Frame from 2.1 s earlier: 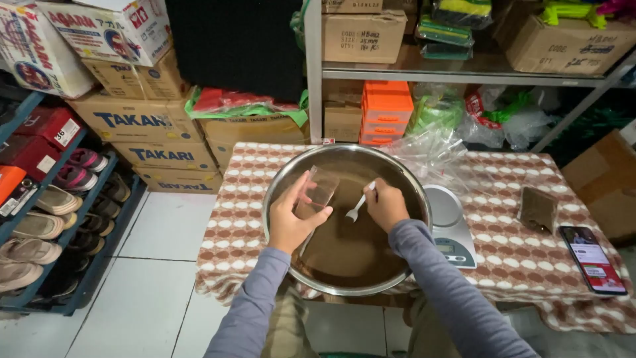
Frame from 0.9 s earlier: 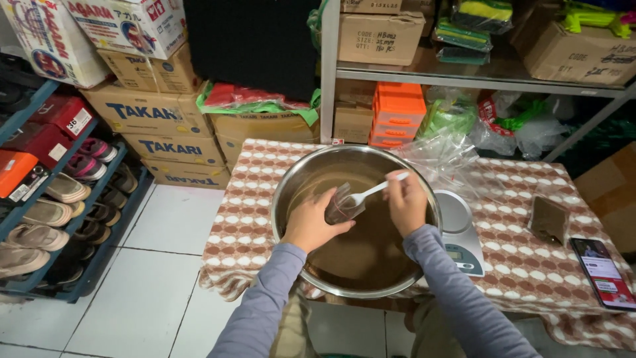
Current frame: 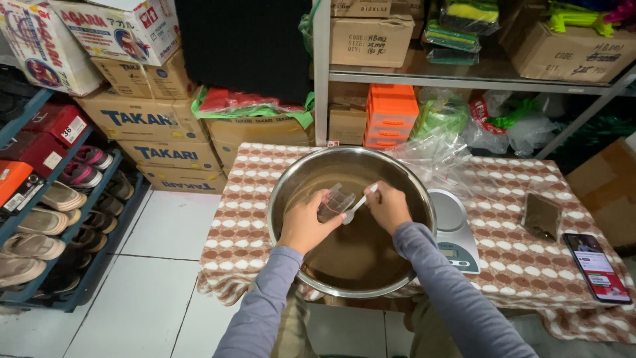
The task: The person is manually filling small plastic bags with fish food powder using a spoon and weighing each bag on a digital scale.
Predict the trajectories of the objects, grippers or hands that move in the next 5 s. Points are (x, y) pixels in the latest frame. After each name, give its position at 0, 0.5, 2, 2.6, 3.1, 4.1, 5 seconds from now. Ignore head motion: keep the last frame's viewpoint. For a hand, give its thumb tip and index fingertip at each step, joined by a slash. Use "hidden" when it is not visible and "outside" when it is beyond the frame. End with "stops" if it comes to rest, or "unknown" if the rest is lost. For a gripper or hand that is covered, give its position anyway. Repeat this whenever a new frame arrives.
white plastic spoon: (360, 203) (370, 199) (365, 200) (380, 192) (375, 187) (362, 207) (362, 207)
small clear zip bag with red seal: (333, 204) (334, 203) (336, 206) (338, 208) (339, 209) (326, 188) (354, 181)
left hand: (345, 218)/(328, 194) (347, 220)/(327, 192) (348, 221)/(329, 196) (350, 225)/(331, 199) (349, 228)/(331, 198) (348, 193)/(312, 175) (334, 194)/(333, 195)
right hand: (368, 194)/(369, 196) (385, 189)/(383, 190) (376, 190)/(376, 190) (394, 182)/(394, 185) (392, 177)/(386, 175) (345, 221)/(352, 202) (368, 188)/(370, 189)

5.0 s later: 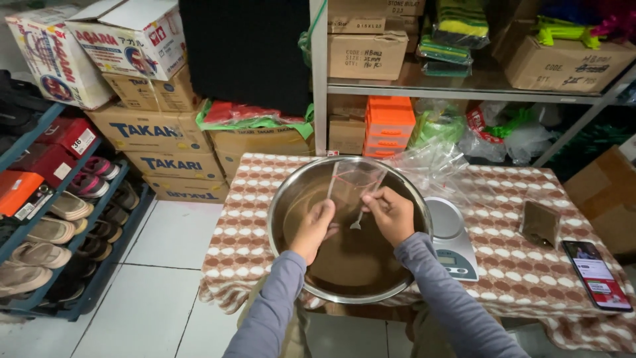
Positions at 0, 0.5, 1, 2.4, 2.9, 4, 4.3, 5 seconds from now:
small clear zip bag with red seal: (353, 189) (356, 191) (353, 192) (346, 202) (351, 204) (369, 206) stops
left hand: (333, 201)/(333, 202) (329, 201)/(330, 200) (321, 201)/(327, 187) (326, 205)/(323, 205) (329, 207)/(327, 207) (317, 220)/(323, 212) (320, 222)/(324, 217) (324, 225)/(323, 211)
right hand: (366, 195)/(367, 196) (375, 193)/(376, 192) (369, 193)/(374, 193) (459, 275)/(474, 266) (392, 219)/(392, 211) (388, 215)/(390, 215) (383, 219)/(384, 222) (386, 219)/(388, 221)

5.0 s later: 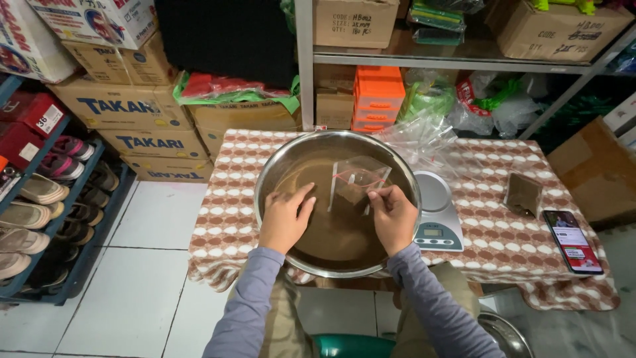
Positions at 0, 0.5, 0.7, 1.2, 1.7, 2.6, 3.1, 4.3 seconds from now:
small clear zip bag with red seal: (358, 185) (458, 145) (464, 160) (445, 175) (445, 176) (446, 176) (447, 175) (330, 185)
left hand: (313, 201)/(312, 186) (312, 201)/(312, 189) (311, 201)/(312, 190) (312, 201)/(313, 191) (312, 202)/(313, 192) (313, 200)/(313, 190) (314, 200)/(313, 189) (324, 179)/(320, 159)
right hand: (375, 193)/(377, 195) (468, 148)/(474, 149) (485, 163)/(486, 164) (458, 179)/(460, 180) (461, 182)/(465, 178) (488, 179)/(490, 171) (488, 173)/(497, 164) (348, 168)/(348, 165)

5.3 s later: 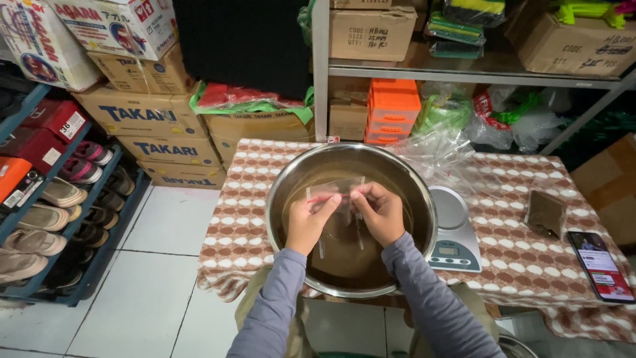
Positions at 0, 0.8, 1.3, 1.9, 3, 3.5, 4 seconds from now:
small clear zip bag with red seal: (338, 212) (339, 212) (343, 212) (343, 203) (546, 180) (544, 215) (540, 223)
left hand: (339, 198)/(337, 196) (341, 198)/(342, 195) (332, 196)/(336, 195) (336, 197)/(332, 189) (329, 201)/(340, 189) (324, 203)/(335, 196) (336, 204)/(337, 195)
right hand: (354, 193)/(352, 193) (345, 197)/(346, 197) (334, 199)/(338, 194) (350, 191)/(348, 193) (587, 164)/(576, 172) (575, 211)/(585, 226) (428, 169)/(433, 170)

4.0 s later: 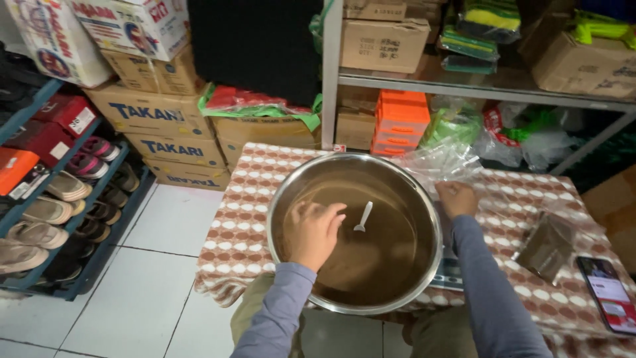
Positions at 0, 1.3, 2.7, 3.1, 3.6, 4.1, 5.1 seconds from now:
white plastic spoon: (364, 217) (364, 217) (364, 217) (364, 217) (364, 217) (367, 207) (399, 191)
small clear zip bag with red seal: hidden (338, 212) (345, 222) (345, 226) (340, 217) stops
left hand: (341, 216)/(343, 206) (359, 239)/(325, 172) (357, 259)/(351, 194) (358, 254)/(359, 201) (355, 245)/(341, 186) (353, 236)/(334, 187) (353, 239)/(335, 197)
right hand: (437, 183)/(442, 185) (356, 228)/(351, 227) (369, 222)/(373, 235) (366, 237)/(373, 232) (392, 202)/(387, 198) (373, 193)/(376, 195) (430, 182)/(428, 187)

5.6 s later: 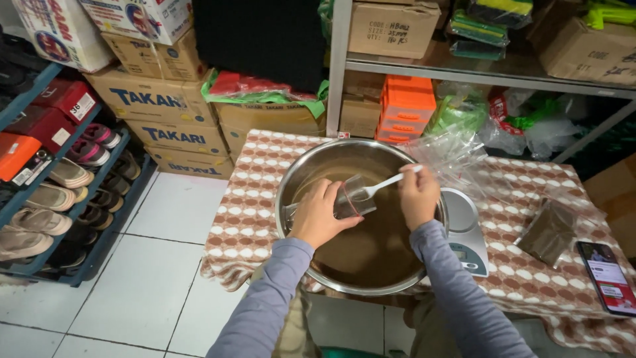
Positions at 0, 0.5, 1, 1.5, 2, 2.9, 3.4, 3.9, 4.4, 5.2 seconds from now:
white plastic spoon: (389, 181) (411, 175) (381, 202) (408, 182) (369, 190) (388, 191) (391, 184) (408, 174) (377, 201) (389, 185)
right hand: (407, 171)/(400, 171) (444, 169)/(433, 170) (391, 186)/(389, 188) (438, 169)/(436, 173) (386, 178)/(380, 179) (406, 179)/(401, 180) (411, 172)/(403, 172) (444, 168)/(429, 169) (385, 192)/(387, 194) (409, 173)/(402, 172)

